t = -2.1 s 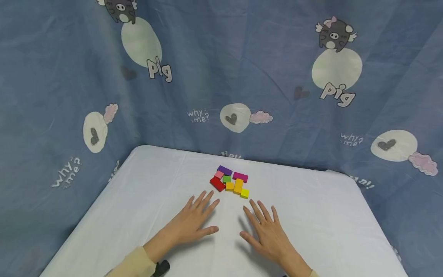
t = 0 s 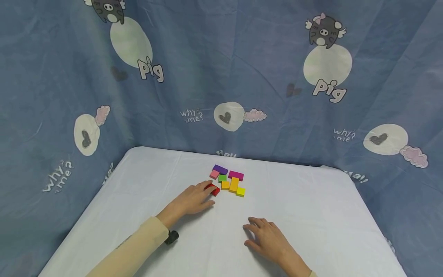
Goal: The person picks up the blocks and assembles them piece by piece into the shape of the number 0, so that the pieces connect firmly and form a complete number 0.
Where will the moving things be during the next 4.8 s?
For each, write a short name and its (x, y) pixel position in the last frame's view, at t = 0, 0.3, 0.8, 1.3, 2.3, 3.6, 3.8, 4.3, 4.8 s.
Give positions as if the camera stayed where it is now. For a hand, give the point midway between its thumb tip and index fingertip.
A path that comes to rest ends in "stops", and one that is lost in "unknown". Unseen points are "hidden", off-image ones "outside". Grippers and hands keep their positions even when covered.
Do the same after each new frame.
red rectangular block: (213, 189) (212, 190) (211, 195) (211, 197) (216, 213) (220, 227) (220, 228) (222, 231) (222, 232)
left hand: (208, 195) (207, 195) (205, 195) (202, 198) (207, 215) (210, 227) (211, 228) (211, 232) (212, 233)
right hand: (238, 234) (238, 234) (238, 234) (238, 234) (238, 234) (238, 195) (237, 193) (235, 192) (235, 197)

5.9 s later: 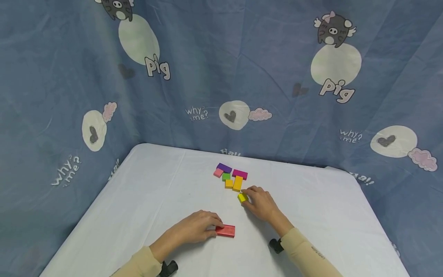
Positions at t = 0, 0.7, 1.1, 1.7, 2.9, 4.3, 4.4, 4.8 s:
yellow square block: (243, 198) (241, 201) (239, 205) (238, 210) (235, 217) stops
left hand: (214, 231) (214, 231) (214, 230) (214, 230) (214, 230) (214, 230) (214, 230) (211, 215)
right hand: (235, 197) (234, 201) (232, 205) (230, 210) (227, 217) (228, 218) (228, 217) (229, 229)

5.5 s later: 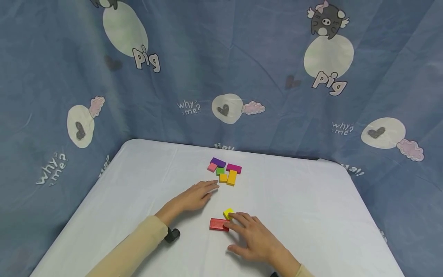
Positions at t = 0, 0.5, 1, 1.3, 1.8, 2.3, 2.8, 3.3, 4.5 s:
orange square block: (224, 178) (224, 178) (223, 178) (223, 178) (219, 181) (219, 182) (218, 185) (214, 190) (213, 195)

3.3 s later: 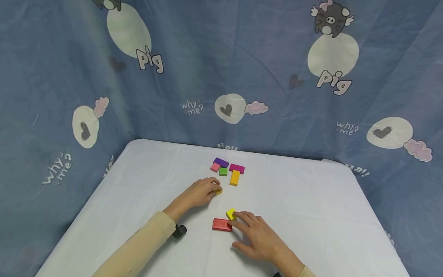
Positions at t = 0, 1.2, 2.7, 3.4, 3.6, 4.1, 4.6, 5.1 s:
orange square block: (217, 190) (216, 195) (214, 202) (214, 206) (214, 207) (215, 210) stops
left hand: (213, 192) (212, 196) (210, 202) (209, 205) (208, 206) (209, 210) stops

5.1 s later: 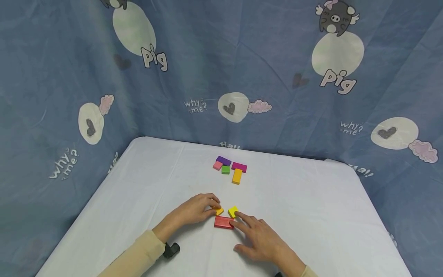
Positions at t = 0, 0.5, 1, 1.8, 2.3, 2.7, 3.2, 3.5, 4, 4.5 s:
orange rectangular block: (237, 176) (237, 176) (237, 176) (237, 176) (237, 176) (237, 176) (239, 178) (240, 180) (240, 182) (240, 187)
left hand: (212, 210) (213, 210) (213, 210) (211, 224) (214, 227) stops

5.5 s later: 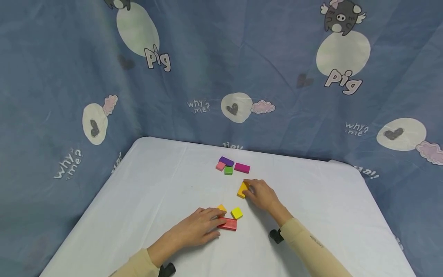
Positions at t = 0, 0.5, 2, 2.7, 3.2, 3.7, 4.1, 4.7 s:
orange rectangular block: (243, 189) (243, 193) (242, 200) stops
right hand: (237, 186) (237, 190) (235, 195) (241, 204) (232, 220) (227, 234) stops

